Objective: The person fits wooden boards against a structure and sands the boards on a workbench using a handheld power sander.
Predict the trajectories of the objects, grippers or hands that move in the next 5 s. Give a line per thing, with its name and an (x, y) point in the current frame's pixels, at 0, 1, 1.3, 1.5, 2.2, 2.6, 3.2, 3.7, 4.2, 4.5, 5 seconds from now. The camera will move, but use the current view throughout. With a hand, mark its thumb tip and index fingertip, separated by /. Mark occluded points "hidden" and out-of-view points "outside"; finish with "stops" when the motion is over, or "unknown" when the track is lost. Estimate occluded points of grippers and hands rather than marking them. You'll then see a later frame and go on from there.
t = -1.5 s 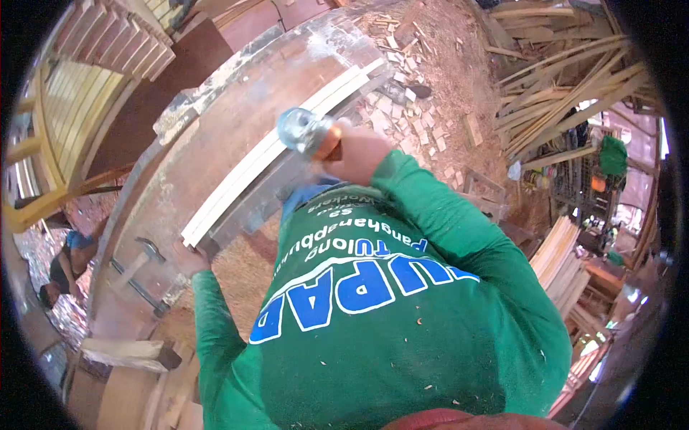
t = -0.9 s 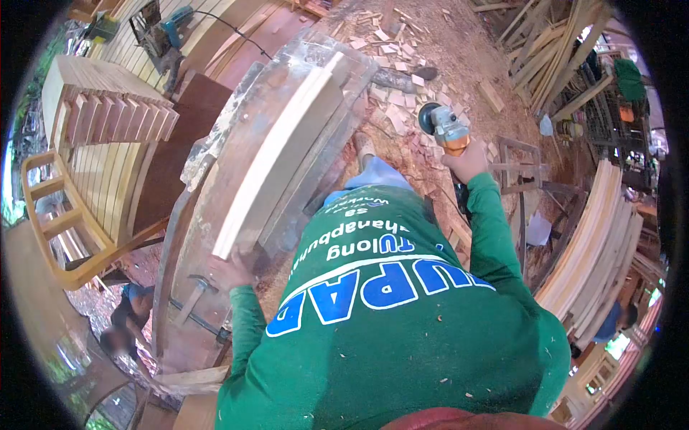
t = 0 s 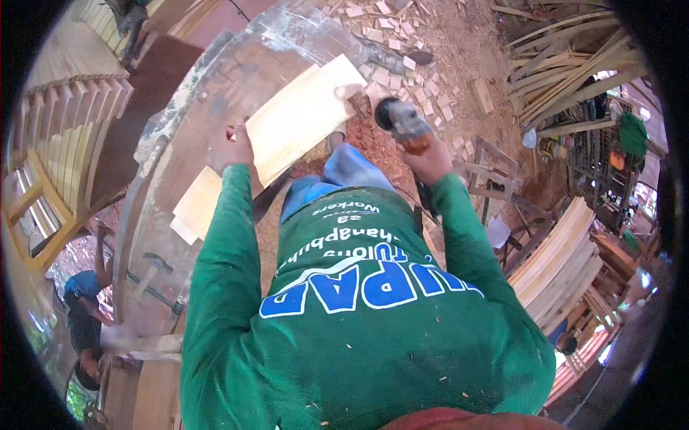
handheld power sander: (407, 124) (372, 66) (369, 62) (371, 77) (360, 60) (364, 72) (378, 80) (359, 58) (373, 83) stops
right hand: (399, 153)/(406, 139) (375, 95)/(383, 82) (372, 88)/(381, 75) (373, 107)/(382, 90) (366, 87)/(373, 70) (368, 100)/(376, 83) (380, 107)/(385, 89) (361, 85)/(370, 70) (378, 109)/(386, 93) (382, 117)/(389, 100) (381, 115)/(389, 97)

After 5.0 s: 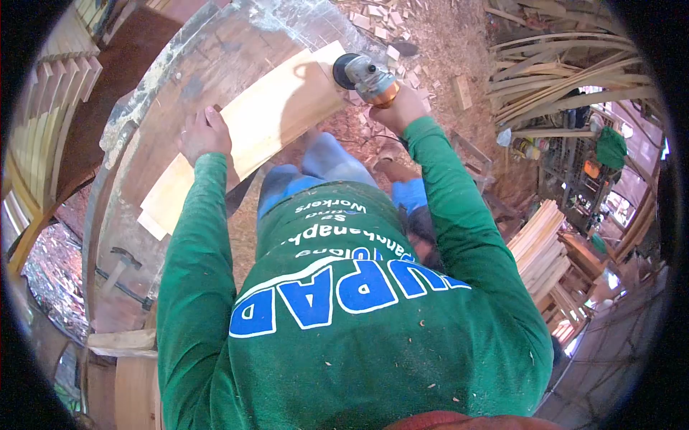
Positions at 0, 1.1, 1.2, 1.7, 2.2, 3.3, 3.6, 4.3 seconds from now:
handheld power sander: (370, 81) (382, 96) (402, 99) (449, 154) (392, 65) (354, 46) (359, 59) (363, 61)
curved pale wooden board with tenons: (245, 131) (240, 129) (244, 127) (240, 140) (242, 135) (262, 132) (254, 130) (247, 134)
left hand: (211, 110)/(208, 113) (213, 110)/(207, 107) (228, 104)/(217, 91) (352, 135)/(355, 109) (255, 135)/(202, 147) (290, 138)/(233, 143) (268, 133)/(235, 148) (279, 134)/(223, 146)
right hand: (372, 111)/(382, 93) (385, 125)/(390, 108) (393, 129)/(398, 116) (432, 173)/(444, 162) (405, 95)/(401, 71) (382, 55)/(370, 35) (383, 61)/(368, 41) (395, 67)/(383, 48)

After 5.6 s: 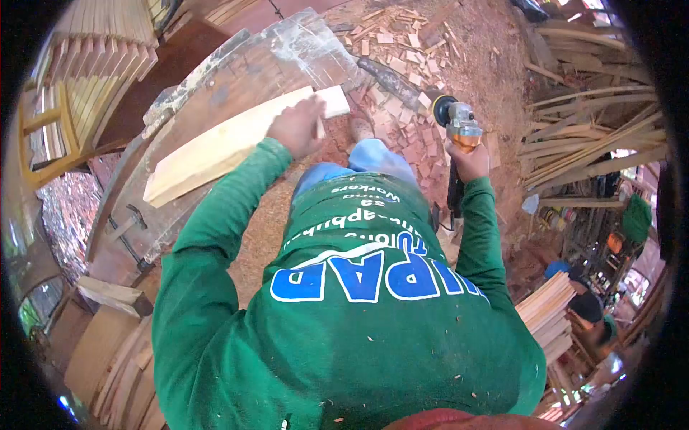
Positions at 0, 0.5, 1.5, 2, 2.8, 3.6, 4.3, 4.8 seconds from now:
handheld power sander: (461, 123) (445, 115) (415, 105) (357, 97) (346, 94) (341, 70) (351, 94) (352, 94)
curved pale wooden board with tenons: (237, 142) (228, 132) (245, 129) stops
left hand: (316, 137)/(323, 97) (285, 120)/(287, 94) (238, 143)/(222, 108) (257, 147)/(215, 141) stops
right hand: (449, 145)/(458, 138) (434, 139)/(444, 129) (413, 134)/(422, 117) (371, 115)/(373, 95) (367, 106)/(368, 89) (360, 87)/(364, 73) (371, 109)/(368, 90) (370, 110)/(372, 93)

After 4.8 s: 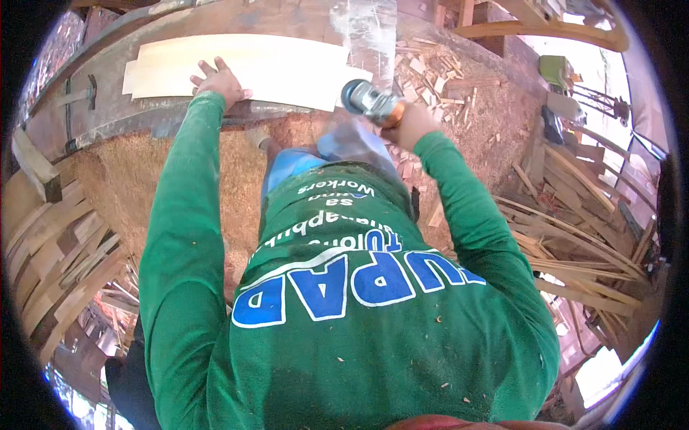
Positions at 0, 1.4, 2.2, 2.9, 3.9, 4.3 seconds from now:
handheld power sander: (376, 104) (379, 102) (428, 222) (438, 197) (418, 166) (368, 132)
curved pale wooden board with tenons: (244, 68) (245, 67) (264, 69) (257, 51) (254, 75) (245, 74)
left hand: (247, 92)/(215, 58) (249, 91)/(214, 60) (356, 97)/(372, 76) (356, 76)/(365, 65) (270, 95)/(299, 70) (272, 116)/(293, 62)
right hand: (382, 129)/(393, 115) (383, 128)/(394, 114) (412, 230)/(416, 231) (419, 211)/(425, 208) (399, 188)/(407, 180) (364, 161)/(378, 148)

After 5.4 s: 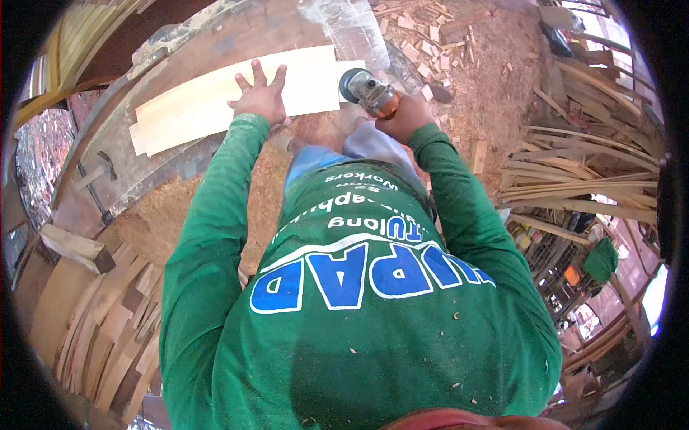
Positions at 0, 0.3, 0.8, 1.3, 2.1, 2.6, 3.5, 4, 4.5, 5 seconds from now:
handheld power sander: (371, 94) (376, 105) (420, 62) (460, 140) (455, 138) (459, 124) (417, 93) (378, 58) (368, 42) (371, 53)
curved pale wooden board with tenons: (242, 95) (243, 94) (244, 95) (245, 100) (229, 78) (154, 14) (238, 84) stops
left hand: (284, 121)/(283, 66) (285, 122)/(284, 67) (302, 117)/(308, 76) (331, 116)/(353, 84) (239, 83)/(243, 61) (151, 56)/(140, 43) (218, 116)/(193, 119) (254, 106)/(203, 102) stops
right hand: (379, 122)/(389, 106) (382, 133)/(395, 121) (407, 85)/(416, 80) (447, 161)/(454, 156) (440, 161)/(449, 154) (443, 148)/(450, 141) (413, 126)/(421, 108) (398, 82)/(400, 65) (378, 64)/(391, 49) (391, 75)/(395, 57)

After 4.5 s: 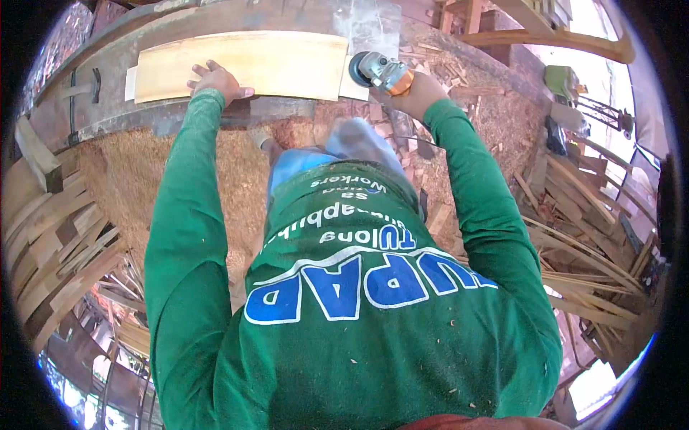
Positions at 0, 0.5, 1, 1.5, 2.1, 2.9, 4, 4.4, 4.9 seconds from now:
handheld power sander: (382, 73) (380, 85) (380, 91) (382, 70) (376, 81) (389, 67) (446, 191) (439, 196) (434, 181)
curved pale wooden board with tenons: (245, 64) (244, 64) (244, 65) (244, 64) (244, 63) (248, 63) (251, 67) (241, 72) (237, 37)
left hand: (247, 89)/(208, 67) (249, 92)/(207, 62) (249, 90)/(206, 62) (246, 91)/(209, 64) (246, 93)/(209, 62) (246, 94)/(210, 64) (353, 87)/(367, 63) (341, 105)/(353, 85) (289, 48)/(304, 33)
right hand: (382, 97)/(400, 89) (389, 112)/(400, 97) (391, 119)/(399, 102) (380, 95)/(401, 89) (382, 108)/(397, 96) (391, 90)/(404, 88) (427, 209)/(435, 207) (416, 211)/(424, 208) (411, 200)/(421, 197)

